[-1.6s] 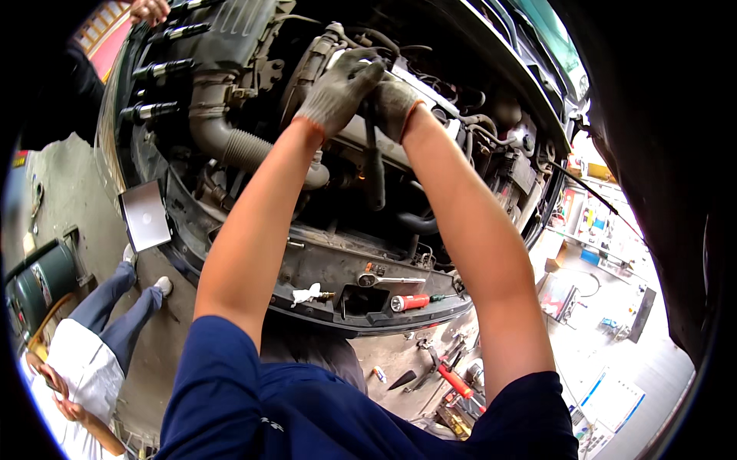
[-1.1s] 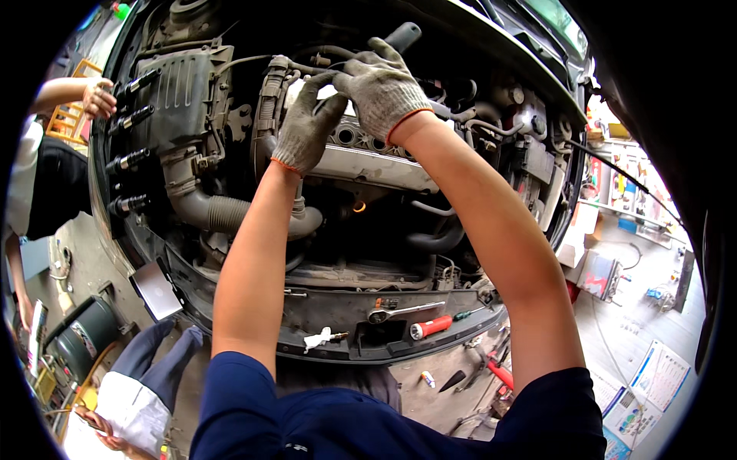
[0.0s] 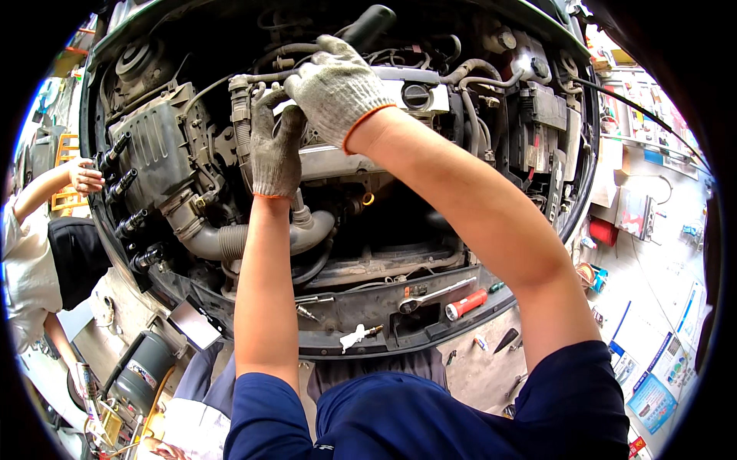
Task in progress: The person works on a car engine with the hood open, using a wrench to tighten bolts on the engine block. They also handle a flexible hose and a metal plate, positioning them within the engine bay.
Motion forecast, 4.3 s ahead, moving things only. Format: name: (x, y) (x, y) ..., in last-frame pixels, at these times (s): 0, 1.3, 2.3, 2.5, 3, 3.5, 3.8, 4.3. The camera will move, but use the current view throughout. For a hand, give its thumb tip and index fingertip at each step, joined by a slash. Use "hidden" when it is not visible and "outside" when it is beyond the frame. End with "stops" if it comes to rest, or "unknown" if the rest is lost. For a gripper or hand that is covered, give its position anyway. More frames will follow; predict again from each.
black-handled ratchet wrench with long socket extension: (336, 53) (333, 85) (335, 94) (335, 88) (333, 102) (328, 93) (319, 97) hidden
left hand: (286, 108)/(289, 94) (319, 91)/(293, 85) (320, 95)/(293, 86) (319, 96)/(295, 88) (320, 104)/(302, 95) (313, 92)/(302, 89) (301, 90)/(301, 95) (303, 83)/(320, 95)
right hand: (301, 99)/(303, 92) (349, 95)/(338, 87) (359, 119)/(353, 106) (353, 94)/(345, 85) (355, 122)/(351, 110) (345, 94)/(351, 86) (331, 111)/(347, 113) (344, 112)/(329, 117)

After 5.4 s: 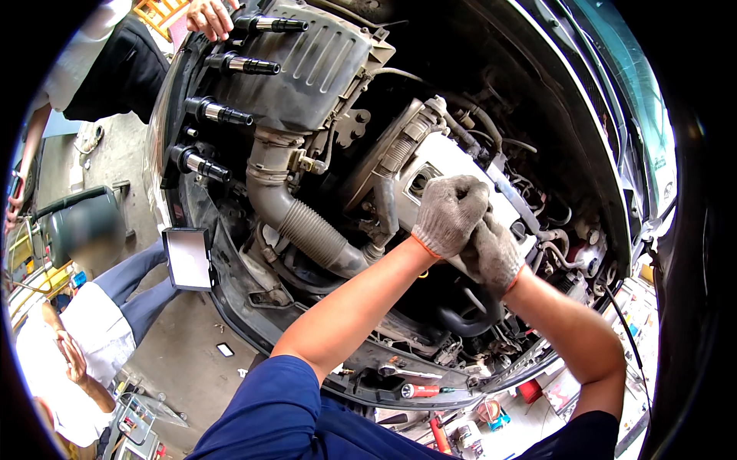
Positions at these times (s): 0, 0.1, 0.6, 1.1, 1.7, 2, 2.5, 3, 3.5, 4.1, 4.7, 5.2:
black-handled ratchet wrench with long socket extension: (486, 276) (470, 281) (472, 199) (458, 286) (484, 253) (499, 232) (515, 207) hidden hidden (533, 257) (521, 284) (498, 262)
left hand: (482, 189)/(482, 203) (485, 195)/(480, 205) (483, 198)/(471, 169) (481, 203)/(480, 207) (458, 187)/(468, 178) (478, 188)/(480, 194) (464, 195)/(461, 173) (467, 182)/(475, 183) (474, 184)/(477, 189) (383, 233)/(383, 217) (414, 270)/(421, 262) (432, 267)/(438, 259)
right hand: (457, 235)/(460, 229) (457, 235)/(458, 234) (464, 217)/(442, 189) (445, 211)/(437, 199) (449, 217)/(437, 205) (454, 204)/(444, 197) (468, 220)/(449, 212) (459, 213)/(444, 208) (461, 209)/(446, 202) (499, 273)/(506, 240) (504, 287)/(510, 265) (468, 248)/(477, 228)

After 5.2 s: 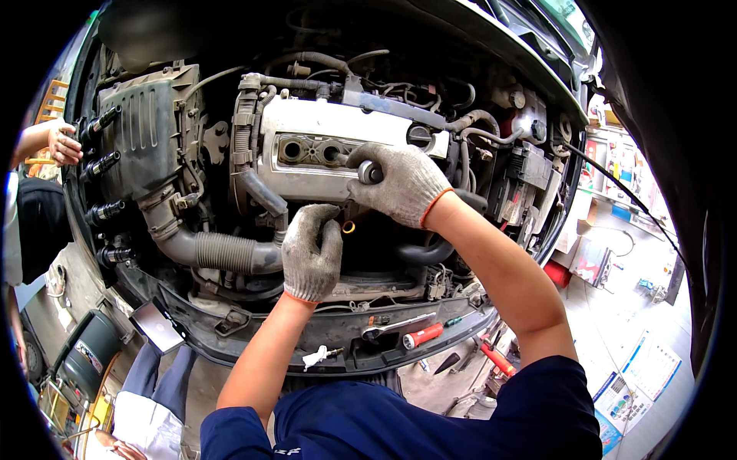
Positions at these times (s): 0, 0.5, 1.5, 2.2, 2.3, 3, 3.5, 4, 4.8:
black-handled ratchet wrench with long socket extension: (397, 181) (375, 186) (395, 181) hidden hidden hidden (368, 249) hidden hidden
left hand: (332, 223)/(334, 212) (337, 212)/(338, 199) (365, 114)/(377, 114) (364, 147)/(370, 144) (366, 136)/(370, 133) (358, 144)/(362, 134) (407, 158)/(402, 158) (373, 130)/(377, 126) (362, 136)/(361, 132)
right hand: (353, 186)/(357, 161) (345, 200)/(347, 169) (377, 170)/(364, 147) (381, 179)/(363, 171) (375, 165)/(363, 160) (386, 178)/(365, 173) (366, 174)/(364, 154) (379, 162)/(363, 157) (368, 167)/(356, 165)

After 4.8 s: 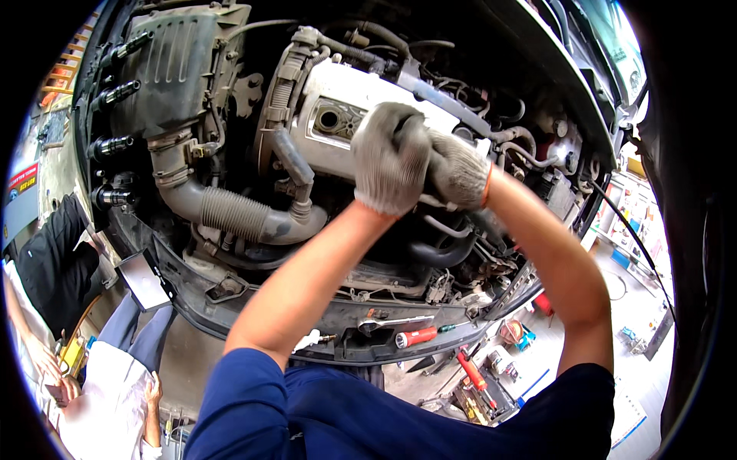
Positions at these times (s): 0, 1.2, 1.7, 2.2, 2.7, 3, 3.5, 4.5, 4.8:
black-handled ratchet wrench with long socket extension: hidden hidden (451, 167) (544, 218) (503, 210) (482, 192) (465, 168) (467, 198) (486, 186)
left hand: (421, 123)/(416, 118) (435, 137)/(440, 126) (303, 198)/(295, 175) (284, 202)/(281, 179) (281, 202)/(278, 181) (281, 203)/(277, 182) (279, 203)/(276, 183) (450, 172)/(439, 146) (455, 182)/(443, 154)
right hand: (411, 156)/(397, 151) (416, 171)/(399, 164) (400, 183)/(404, 150) (520, 214)/(525, 193) (490, 206)/(494, 190) (464, 186)/(466, 171) (443, 169)/(450, 149) (442, 160)/(438, 149) (437, 184)/(433, 156)

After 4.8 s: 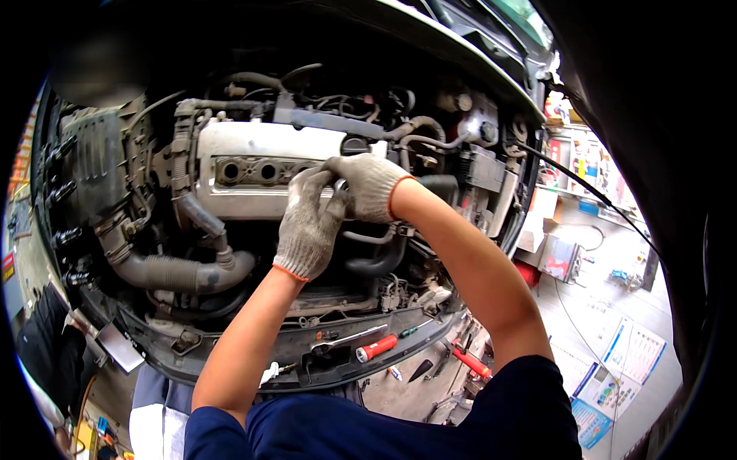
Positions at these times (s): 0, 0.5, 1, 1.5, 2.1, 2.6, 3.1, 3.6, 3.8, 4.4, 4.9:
black-handled ratchet wrench with long socket extension: (380, 186) (350, 181) (353, 222) (333, 190) (353, 178) (368, 177) (347, 182) (356, 173) (387, 185) (352, 251) (350, 245)
left hand: (339, 194)/(326, 171) (335, 179)/(322, 168) (337, 180)/(315, 153) (284, 204)/(272, 182) (194, 308)/(187, 297) (196, 306)/(194, 307) (200, 307)/(196, 309) (308, 206)/(294, 184) (332, 166)/(334, 153) (368, 179)/(365, 177) (341, 180)/(344, 168)
right hand: (332, 201)/(326, 175) (329, 189)/(319, 162) (327, 195)/(319, 175) (324, 200)/(322, 187) (328, 188)/(322, 177) (340, 189)/(330, 171) (329, 192)/(324, 168) (339, 197)/(326, 174) (345, 199)/(336, 187) (334, 247)/(333, 215) (345, 220)/(332, 205)

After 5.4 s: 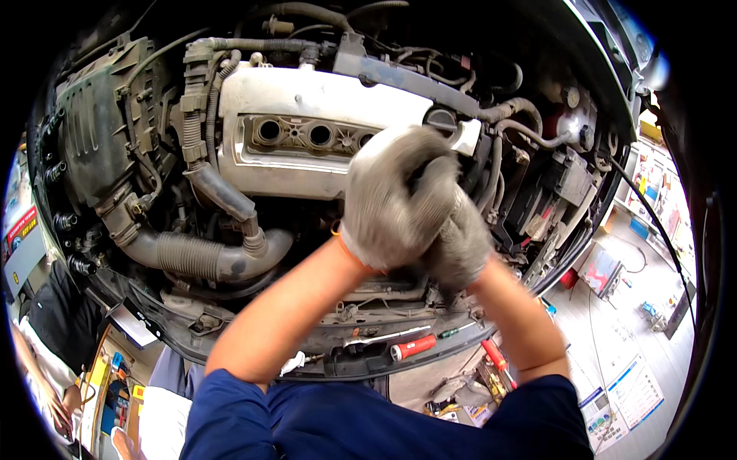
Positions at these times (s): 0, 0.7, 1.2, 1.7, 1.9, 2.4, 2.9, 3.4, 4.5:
black-handled ratchet wrench with long socket extension: (424, 264) (428, 199) (368, 291) (467, 257) (457, 272) (414, 296) (480, 259) (434, 215) (546, 278)
left hand: (446, 177)/(446, 170) (446, 171)/(446, 162) (463, 196)/(458, 187) (440, 179)/(451, 169) (451, 188)/(462, 180) (451, 193)/(461, 189) (441, 171)/(458, 161) (448, 193)/(463, 182) (293, 294)/(292, 284)
right hand: (401, 233)/(397, 188) (417, 211)/(401, 187) (397, 207)/(404, 170) (413, 216)/(398, 202) (407, 225)/(395, 198) (380, 234)/(383, 195) (418, 209)/(403, 196) (416, 237)/(396, 215) (514, 294)/(520, 254)

